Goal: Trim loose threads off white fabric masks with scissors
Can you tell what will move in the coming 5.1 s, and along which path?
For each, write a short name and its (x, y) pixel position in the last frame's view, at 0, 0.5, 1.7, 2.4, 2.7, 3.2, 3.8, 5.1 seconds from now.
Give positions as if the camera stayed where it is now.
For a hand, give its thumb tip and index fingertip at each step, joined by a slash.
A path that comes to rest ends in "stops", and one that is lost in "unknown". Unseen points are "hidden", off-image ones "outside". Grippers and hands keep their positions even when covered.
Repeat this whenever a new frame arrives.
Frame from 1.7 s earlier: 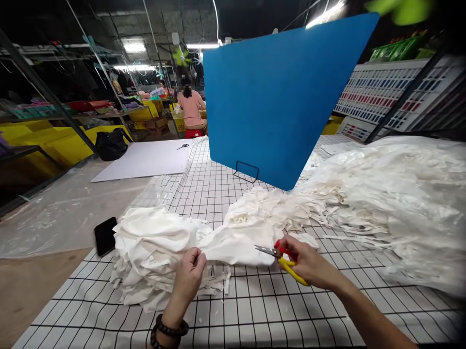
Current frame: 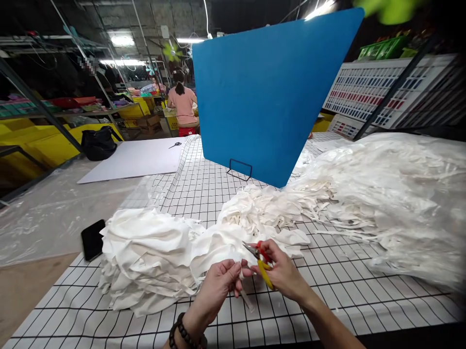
red and yellow scissors: (261, 260) (259, 258) (266, 275) (267, 276) (279, 261) (253, 239) (268, 253) (252, 239)
white fabric mask: (220, 247) (217, 246) (219, 248) (218, 249) (224, 248) (137, 214) (147, 233) (147, 233)
white fabric mask: hidden hidden hidden hidden hidden hidden (230, 229) (229, 239)
left hand: (242, 261)/(247, 267) (235, 257)/(241, 262) (242, 266)/(247, 271) (241, 267)/(245, 275) (236, 258)/(239, 266) (95, 191)/(105, 193) (230, 243)/(235, 253) (238, 248)/(241, 259)
right hand: (253, 268)/(259, 257) (249, 259)/(257, 251) (259, 278)/(270, 267) (259, 277)/(271, 271) (267, 263)/(282, 261) (247, 239)/(255, 236) (250, 257)/(258, 249) (243, 237)/(250, 231)

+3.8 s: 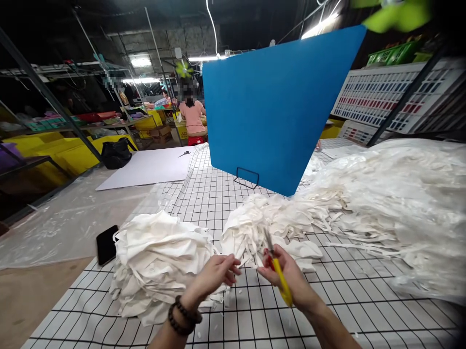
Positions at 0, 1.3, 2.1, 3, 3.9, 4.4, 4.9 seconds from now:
red and yellow scissors: (276, 265) (259, 249) (279, 265) (275, 281) (285, 262) (258, 219) (300, 295)
white fabric mask: (237, 238) (235, 248) (239, 244) (237, 245) (238, 246) (225, 231) (245, 289)
left hand: (237, 252)/(242, 263) (245, 258)/(248, 270) (251, 263)/(255, 271) (253, 268)/(254, 279) (244, 268)/(250, 279) (189, 214)/(200, 219) (206, 271)/(201, 285)
right hand: (257, 268)/(265, 260) (249, 246)/(257, 241) (263, 270)/(276, 262) (266, 285)/(278, 274) (270, 267)/(284, 263) (247, 225)/(255, 216) (295, 308)/(300, 292)

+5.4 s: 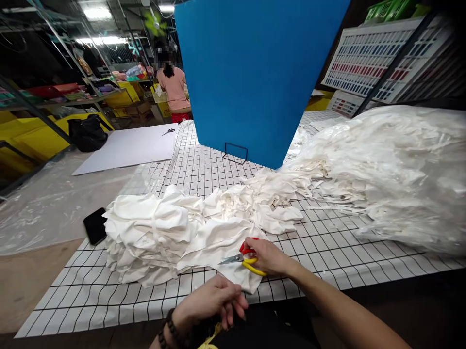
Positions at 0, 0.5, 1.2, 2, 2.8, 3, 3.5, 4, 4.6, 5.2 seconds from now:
red and yellow scissors: (246, 259) (262, 269) (246, 232) (258, 248) (258, 251) (258, 251) (259, 250) (264, 219) (271, 219) (292, 239)
white fabric mask: (218, 247) (214, 241) (209, 235) (201, 238) (200, 240) (200, 240) (200, 240) (172, 228) (138, 214) (138, 214)
left hand: (244, 284)/(246, 309) (249, 236)/(257, 244) (228, 235)/(233, 243) (235, 236)/(239, 246) (235, 238)/(240, 250) stops
right hand: (249, 261)/(248, 253) (269, 261)/(264, 260) (232, 239)/(243, 229) (249, 255)/(260, 241) (250, 255)/(262, 247) (250, 256)/(263, 248) (251, 253)/(265, 247) (254, 219)/(263, 217) (254, 218)/(261, 214) (276, 243)/(285, 237)

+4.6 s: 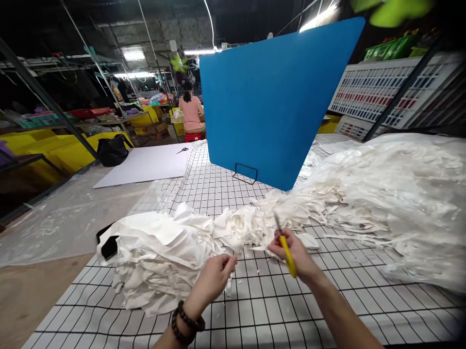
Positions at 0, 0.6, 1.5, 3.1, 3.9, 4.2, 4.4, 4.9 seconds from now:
red and yellow scissors: (285, 246) (310, 272) (257, 260) (244, 251) (272, 264) (270, 266) (271, 267) (272, 270)
white fabric mask: (232, 236) (239, 234) (232, 246) (228, 241) (231, 238) stops
left hand: (239, 255)/(240, 268) (254, 248)/(260, 250) (229, 271)/(230, 272) (234, 260)/(235, 270) (246, 254)/(248, 263) (245, 257)/(249, 264) stops
right hand: (266, 244)/(274, 240) (292, 276)/(302, 268) (247, 266)/(258, 257) (237, 258)/(241, 245) (263, 276)/(274, 259) (261, 274)/(272, 260) (263, 274)/(273, 261) (263, 273)/(275, 264)

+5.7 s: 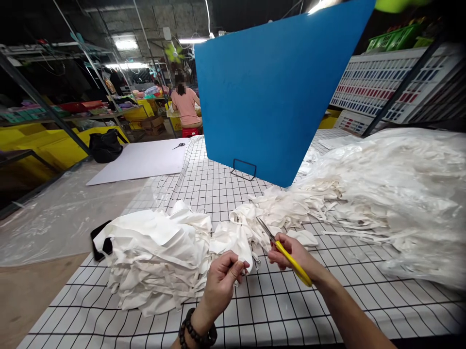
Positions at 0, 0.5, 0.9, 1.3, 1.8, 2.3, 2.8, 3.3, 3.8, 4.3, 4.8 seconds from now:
red and yellow scissors: (282, 249) (241, 238) (264, 218) (285, 223) (276, 261) (274, 272) (231, 237) (258, 253) (270, 272) (267, 276) (267, 278)
white fabric mask: (230, 243) (234, 262) (237, 255) (234, 264) (229, 252) (229, 260) (230, 261) (232, 254) (227, 250) stops
left hand: (242, 260)/(246, 270) (248, 309)/(248, 325) (231, 261)/(233, 259) (241, 229)/(241, 236) (246, 254)/(257, 279) (243, 265)/(248, 267) (223, 275)/(230, 266) (230, 260)/(233, 267) (239, 263)/(245, 270) (242, 270)/(246, 279) (243, 270)/(248, 281)
right hand: (267, 256)/(277, 251) (237, 237)/(242, 231) (253, 228)/(260, 215) (272, 235)/(280, 227) (260, 263)/(263, 267) (259, 276)/(271, 270) (226, 241)/(229, 232) (244, 258)/(256, 249) (264, 285)/(270, 265) (257, 289)/(266, 269) (258, 289)/(270, 274)

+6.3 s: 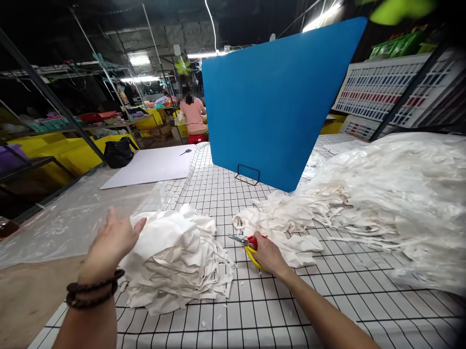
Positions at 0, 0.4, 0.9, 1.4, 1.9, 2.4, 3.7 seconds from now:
red and yellow scissors: (250, 246) (316, 275) (434, 241) outside outside (396, 340) (307, 272)
white fabric mask: (255, 228) (276, 237) (300, 246) (310, 246) (334, 278) (305, 253) (284, 250)
tangled bunch of white masks: hidden (271, 219) (263, 233) (263, 200) (261, 215) stops
left hand: (147, 212)/(134, 215) (252, 248)/(268, 263) (296, 260)/(290, 229) (262, 184)/(259, 181) (301, 227)/(330, 256) (281, 217)/(282, 216) (271, 253)/(275, 267)
right hand: (250, 248)/(253, 243) (299, 290)/(296, 276) (391, 246)/(393, 232) outside (422, 176)/(425, 163) outside/(358, 326) (296, 280)/(307, 267)

